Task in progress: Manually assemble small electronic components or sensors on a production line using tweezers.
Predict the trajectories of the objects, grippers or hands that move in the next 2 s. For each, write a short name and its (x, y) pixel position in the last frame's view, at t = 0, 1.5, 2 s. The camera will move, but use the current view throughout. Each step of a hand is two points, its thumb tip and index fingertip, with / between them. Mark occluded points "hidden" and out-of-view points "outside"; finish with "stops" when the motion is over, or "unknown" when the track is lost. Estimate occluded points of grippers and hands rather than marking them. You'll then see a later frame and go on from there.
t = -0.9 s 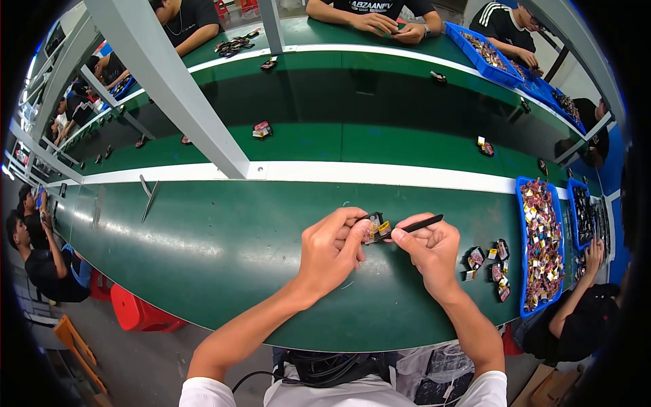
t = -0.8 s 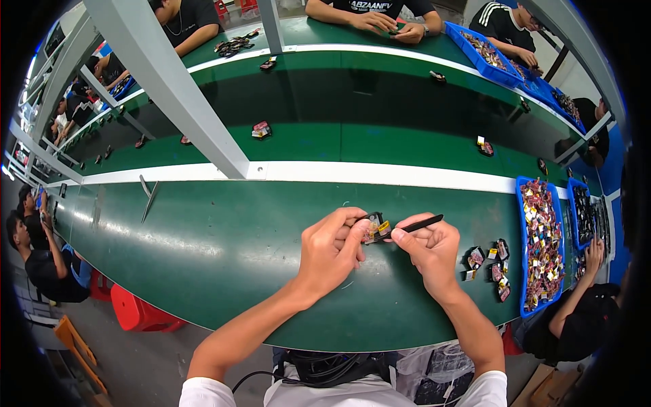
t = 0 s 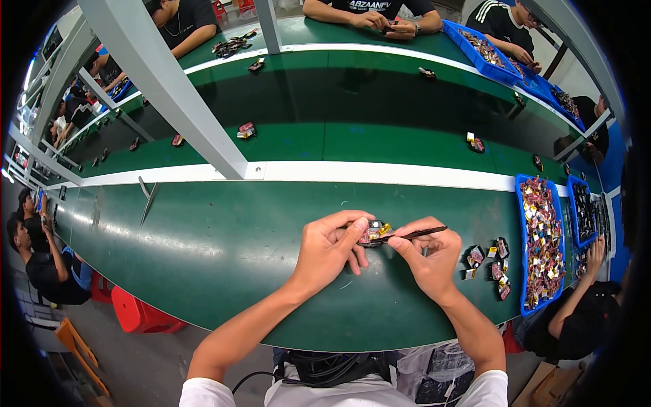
small black electronic module with yellow-taped battery: (374, 232) (373, 231) (361, 192)
black tweezers: (407, 236) (403, 251) (403, 237)
left hand: (364, 221)/(373, 221) (364, 224)/(370, 219) (351, 182)/(353, 184)
right hand: (392, 238)/(397, 232) (386, 249)/(391, 248) (390, 237)/(396, 235)

